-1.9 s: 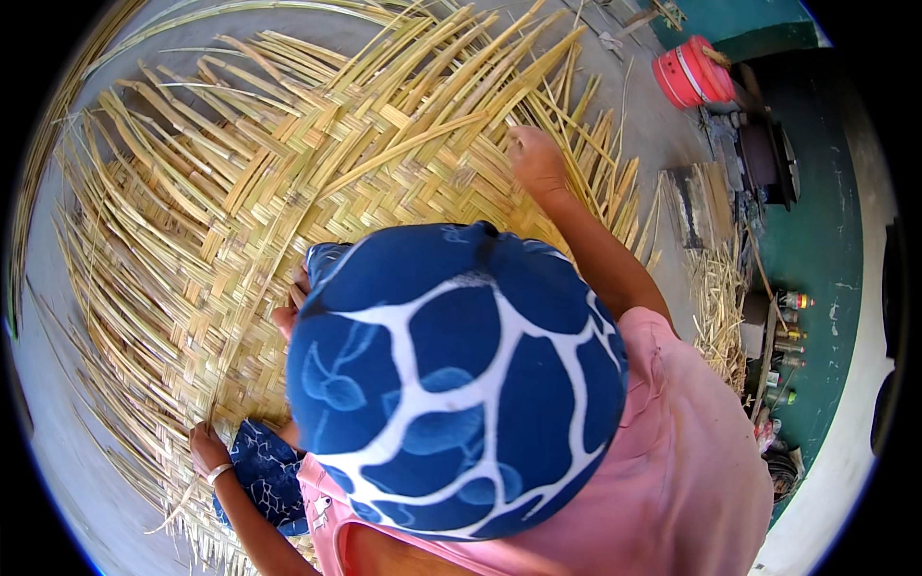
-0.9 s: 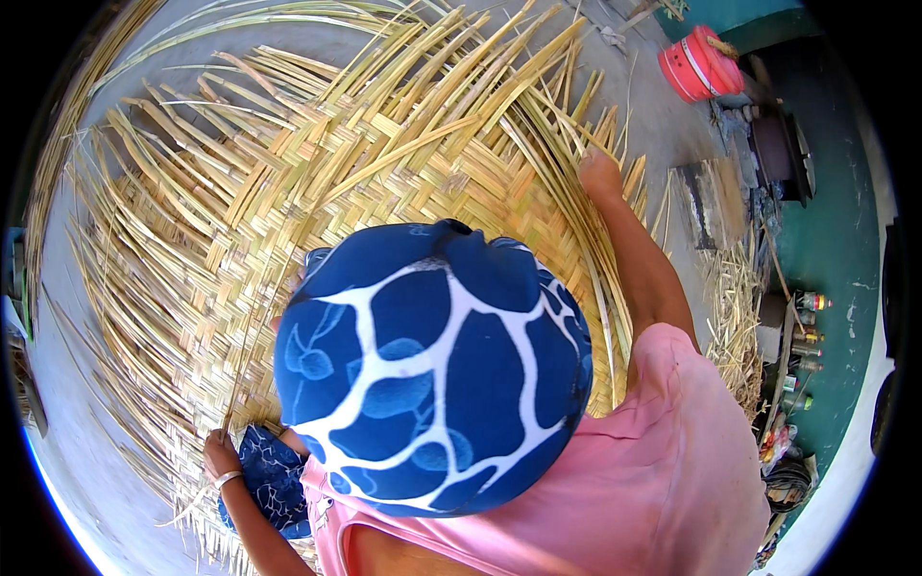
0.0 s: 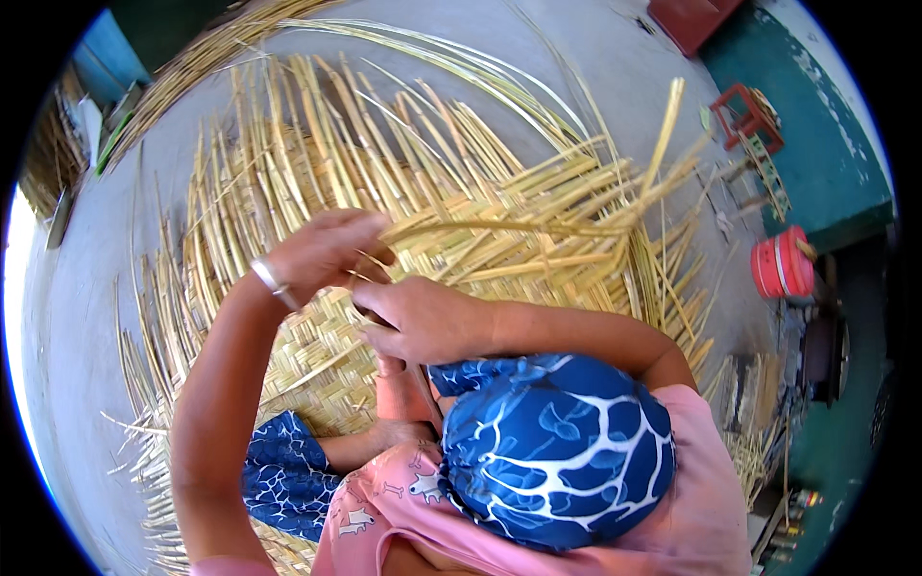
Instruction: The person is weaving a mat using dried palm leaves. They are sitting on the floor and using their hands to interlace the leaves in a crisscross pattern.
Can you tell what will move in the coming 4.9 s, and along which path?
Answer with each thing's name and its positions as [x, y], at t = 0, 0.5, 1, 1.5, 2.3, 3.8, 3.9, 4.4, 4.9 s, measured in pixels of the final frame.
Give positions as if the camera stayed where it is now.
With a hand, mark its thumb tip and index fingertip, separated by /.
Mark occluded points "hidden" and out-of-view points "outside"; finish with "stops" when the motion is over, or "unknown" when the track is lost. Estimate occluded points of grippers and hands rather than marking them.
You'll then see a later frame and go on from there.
yellow dried leaf strip: [504, 226] [532, 250] [166, 340] [239, 470] [318, 475] [338, 293] [344, 258] [382, 241] [407, 209]
long thin dried leaf strip: [526, 264] [602, 228] [385, 327] [227, 397] [382, 341] stops
left hand: [387, 217]/[390, 234] [512, 254]/[506, 259] unknown
right hand: [365, 339]/[369, 321] [350, 380]/[326, 363] [350, 365]/[340, 352] [373, 401]/[368, 395] [421, 394]/[411, 394] [359, 300]/[332, 290] [350, 324]/[325, 305] [381, 240]/[374, 244] [405, 206]/[405, 205]

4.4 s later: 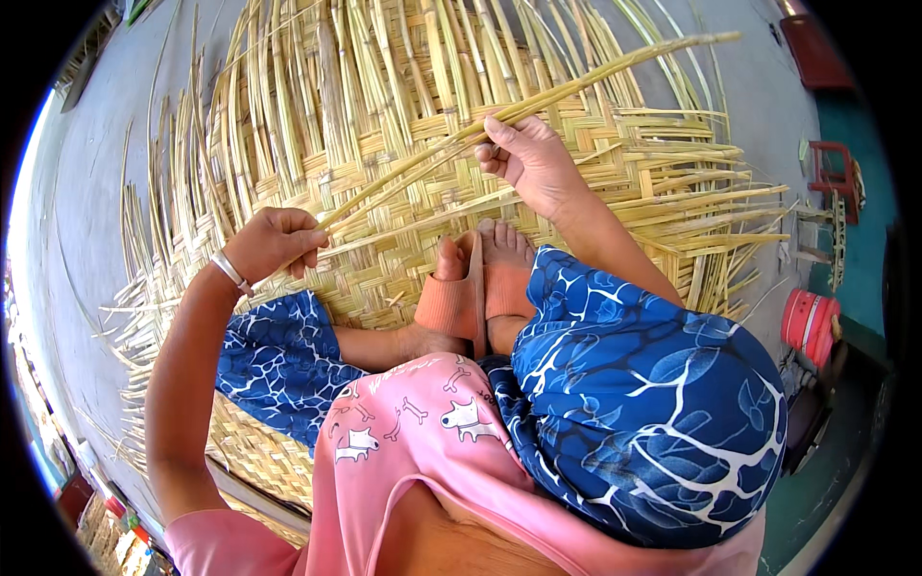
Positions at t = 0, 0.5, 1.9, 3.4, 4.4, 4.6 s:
yellow dried leaf strip: [497, 121] [533, 96] [515, 109] [552, 108] [610, 103] [600, 102]
left hand: [324, 235]/[321, 247] [318, 222]/[316, 231] [271, 234]/[266, 244] [489, 118]/[477, 127] [510, 48]/[500, 53] [504, 39]/[492, 41]
right hand: [496, 119]/[484, 120] [528, 91]/[527, 89] [585, 88]/[590, 90] [602, 97]/[587, 97] [668, 108]/[652, 103] [658, 105]/[643, 101]

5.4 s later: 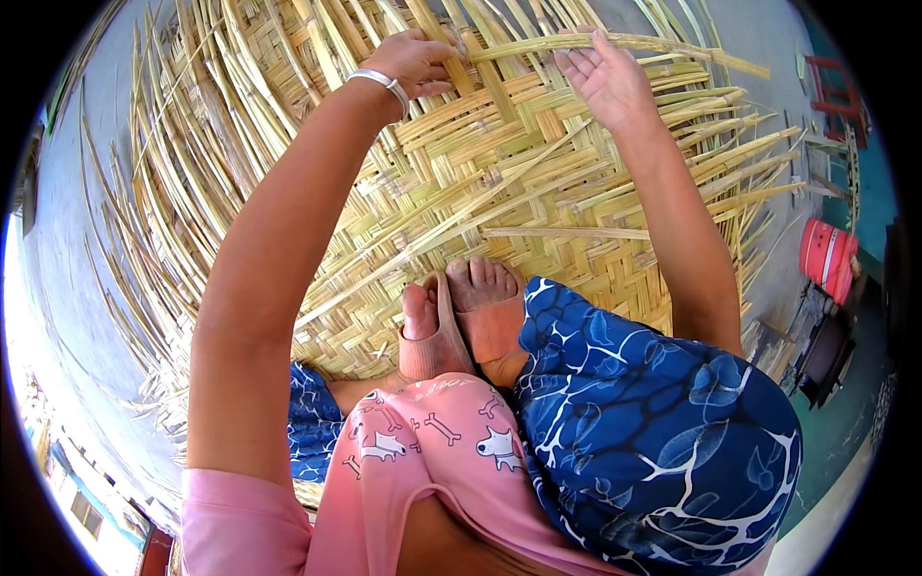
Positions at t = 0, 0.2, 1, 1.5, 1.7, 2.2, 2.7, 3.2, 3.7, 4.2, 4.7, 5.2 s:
yellow dried leaf strip: [533, 45] [529, 41] [516, 64] [551, 64] [549, 61] [555, 64] hidden hidden hidden [556, 60] [563, 62] [567, 66]
left hand: [450, 46]/[455, 42] [442, 44]/[455, 36] [435, 91]/[424, 92] [440, 94]/[436, 89] [500, 81]/[491, 56] [514, 60]/[494, 66] [495, 54]/[479, 64] [498, 55]/[482, 66] [494, 55]/[480, 65] [501, 62]/[492, 55] [475, 67]/[480, 53] [485, 83]/[489, 72]
right hand: [599, 31]/[581, 31] [593, 31]/[578, 28] [563, 48]/[564, 51] [564, 55]/[557, 56] [566, 53]/[560, 53] [546, 19]/[536, 18] [492, 31]/[493, 7] [489, 30]/[507, 13] [519, 18]/[510, 6] [549, 18]/[540, 11] [576, 52]/[571, 48] [592, 57]/[585, 49]

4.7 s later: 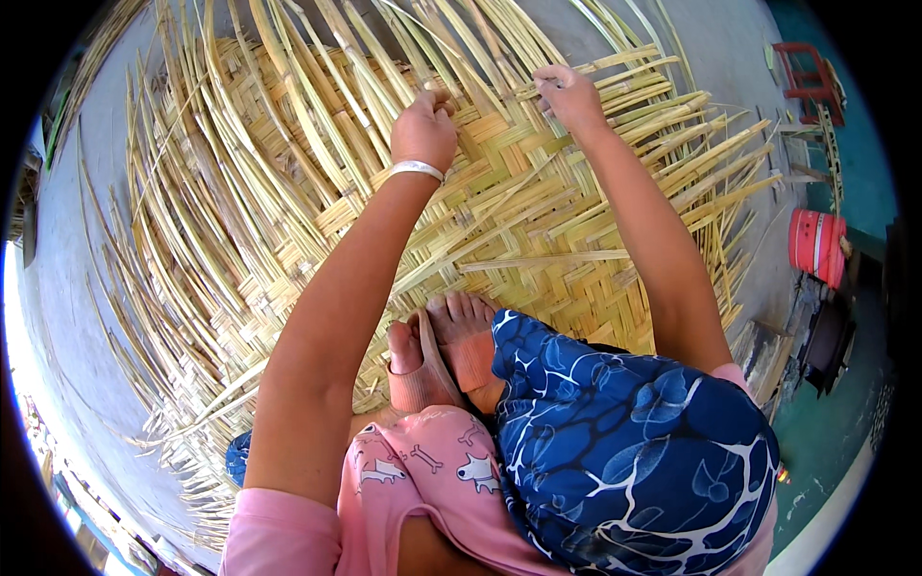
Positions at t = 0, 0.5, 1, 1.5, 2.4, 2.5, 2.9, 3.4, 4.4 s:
yellow dried leaf strip: [526, 95] [530, 98] [569, 81] [571, 100] [542, 97] [539, 99] [527, 102] [524, 103] [412, 175]
long thin dried leaf strip: [432, 259] [432, 259] [432, 259] [432, 259] [432, 259] [432, 259] [391, 264] [386, 264] [328, 281]
left hand: [441, 110]/[446, 96] [452, 125]/[455, 114] [542, 96]/[532, 84] [535, 74]/[519, 78] [448, 151]/[453, 147] [418, 185]/[424, 179] [340, 242]/[346, 232] [317, 252]/[323, 243] [317, 301]/[311, 295]
right hand: [538, 83]/[533, 79] [554, 86]/[546, 79] [601, 77]/[590, 67] [551, 63]/[545, 53] [569, 121]/[569, 104] [574, 119]/[573, 105] [572, 115]/[569, 110] [571, 116]/[566, 111] [409, 231]/[416, 214]

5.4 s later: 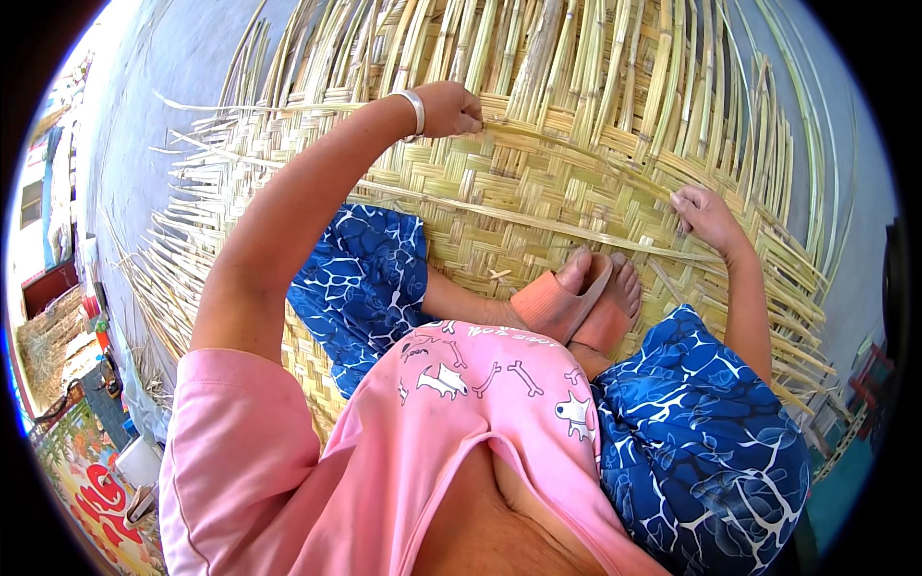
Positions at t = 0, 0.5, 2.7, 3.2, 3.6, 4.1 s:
long thin dried leaf strip: [483, 124] [386, 92] [484, 224] stops
left hand: [478, 128]/[474, 123] [461, 118]/[465, 116] [581, 28]/[569, 27] [602, 50]/[591, 58] [595, 50]/[585, 55] [583, 18]/[613, 38]
right hand: [673, 196]/[680, 215] [648, 242]/[655, 257] [698, 146]/[686, 140] [698, 147]/[685, 142] [698, 149]/[688, 146] [700, 135]/[687, 131]

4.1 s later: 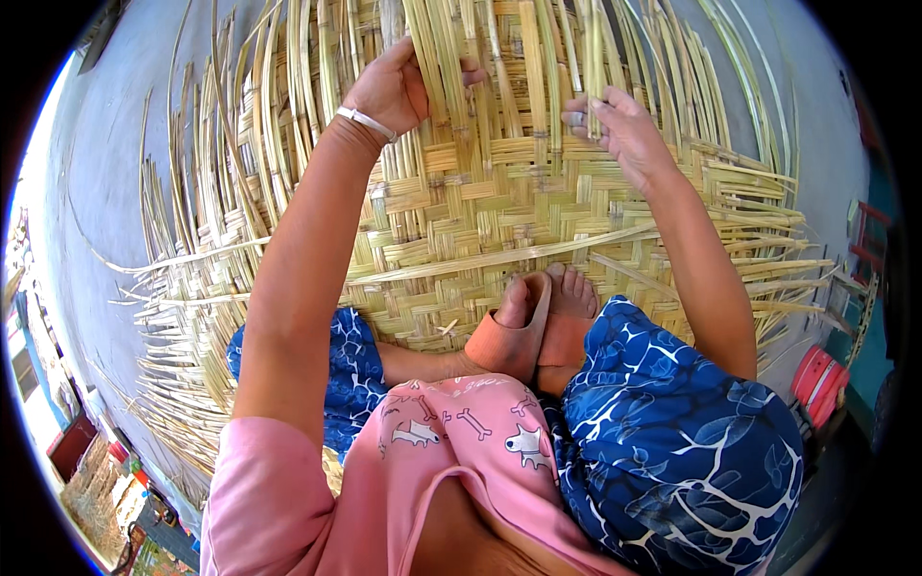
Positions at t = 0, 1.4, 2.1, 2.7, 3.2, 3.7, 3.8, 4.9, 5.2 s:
short dried leaf strip: hidden hidden [553, 86] [484, 87] [488, 128] [487, 128] [488, 127] [492, 122] [492, 113]
left hand: [418, 38]/[458, 42] [521, 66]/[511, 66] [456, 20]/[464, 12] [406, 69]/[407, 62] [385, 120]/[377, 114] [405, 130]/[398, 125] [406, 132]/[401, 129] [410, 110]/[398, 110] [411, 114]/[393, 124]
right hand: [594, 100]/[579, 101] [558, 90]/[550, 86] [554, 97]/[551, 104] [590, 119]/[591, 131] [585, 131]/[602, 144] [580, 128]/[602, 137] [581, 129]/[603, 138] [580, 123]/[598, 139] [576, 111]/[599, 121]

